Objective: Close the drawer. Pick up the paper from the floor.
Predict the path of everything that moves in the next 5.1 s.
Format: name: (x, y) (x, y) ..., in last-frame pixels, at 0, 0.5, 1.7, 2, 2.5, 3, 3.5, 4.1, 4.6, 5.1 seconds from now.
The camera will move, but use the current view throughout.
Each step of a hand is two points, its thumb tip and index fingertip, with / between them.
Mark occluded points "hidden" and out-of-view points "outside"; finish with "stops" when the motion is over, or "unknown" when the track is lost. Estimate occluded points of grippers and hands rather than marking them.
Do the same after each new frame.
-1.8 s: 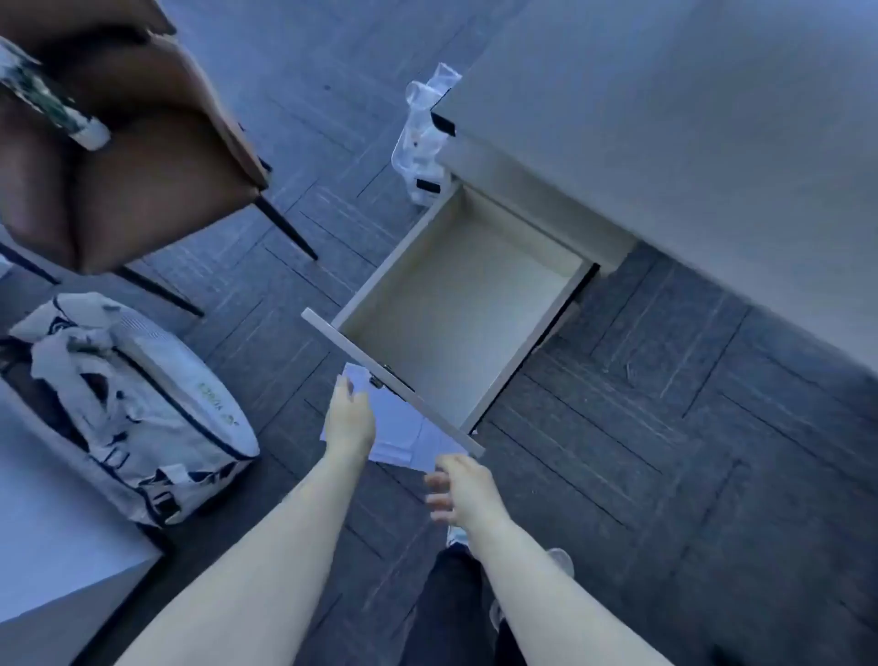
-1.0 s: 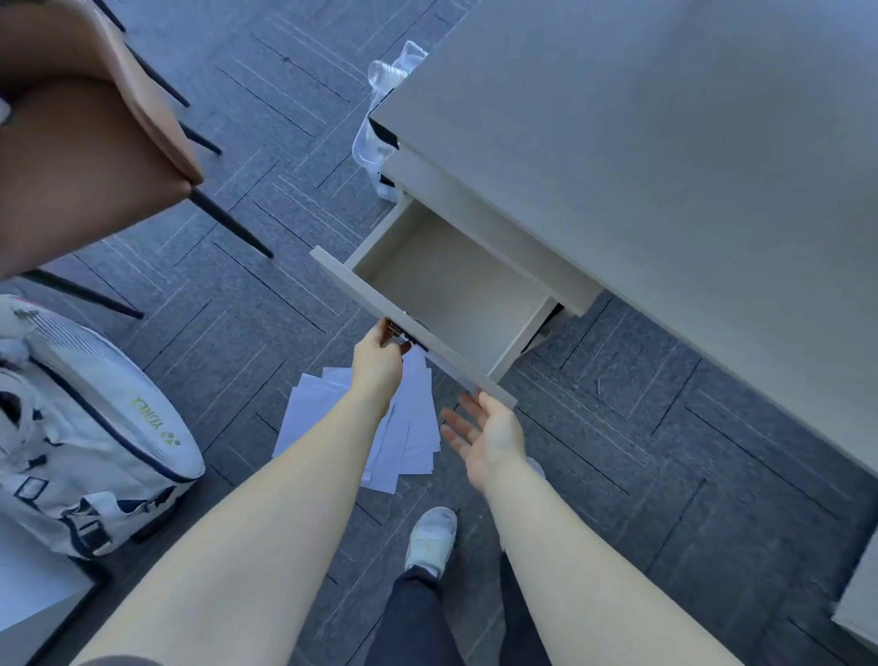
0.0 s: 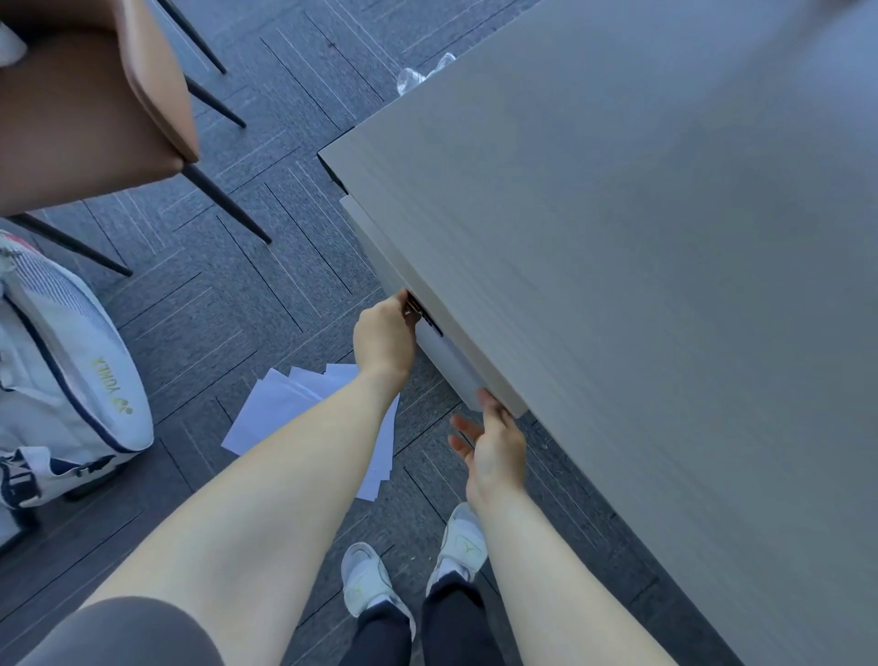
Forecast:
stack of white paper sheets: (316, 423) (316, 423) (340, 427) (342, 427) (347, 430) (348, 430) (347, 428) (332, 444) (349, 437) (351, 438)
left hand: (410, 310)/(419, 308) (405, 316)/(413, 320) (267, 454)/(266, 461) (276, 446)/(275, 449) (279, 435)/(266, 431) (282, 446)/(282, 437) (270, 436)/(269, 430) (244, 466)/(245, 462) (275, 443)/(270, 443) (279, 439)/(276, 441)
right hand: (493, 402)/(479, 389) (484, 397)/(474, 384) (320, 424)/(326, 419) (330, 446)/(333, 449) (323, 434)/(327, 432) (338, 421)/(337, 421) (345, 409)/(350, 407) (330, 413)/(327, 416) (370, 412)/(398, 394) (372, 419)/(373, 418)

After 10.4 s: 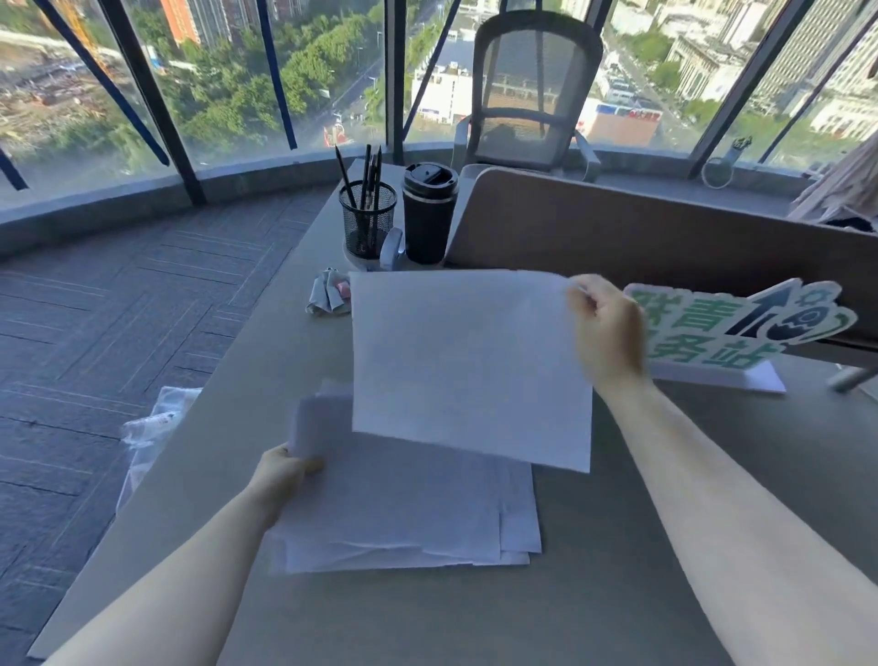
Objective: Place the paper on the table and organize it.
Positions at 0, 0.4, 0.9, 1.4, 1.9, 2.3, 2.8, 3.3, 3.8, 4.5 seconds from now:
stack of white paper sheets: (425, 460) (416, 487) (422, 460) (443, 389) (440, 415) (428, 435) (437, 403) (442, 406) (441, 403) (347, 381)
left hand: (323, 470)/(326, 458) (317, 432)/(340, 446) (343, 436)/(345, 422) (348, 404)/(349, 377) (341, 434)/(347, 418) (324, 434)/(341, 435) (332, 390)/(332, 376) (365, 424)/(359, 412) (370, 420)/(368, 411) (271, 388)/(262, 394)
right hand: (575, 289)/(560, 299) (507, 416)/(502, 418) (526, 425)/(568, 412) (555, 383)/(549, 365) (518, 412)/(520, 394) (524, 415)/(529, 370) (537, 390)/(537, 377) (516, 422)/(515, 414) (505, 424)/(507, 414) (414, 417)/(407, 412)

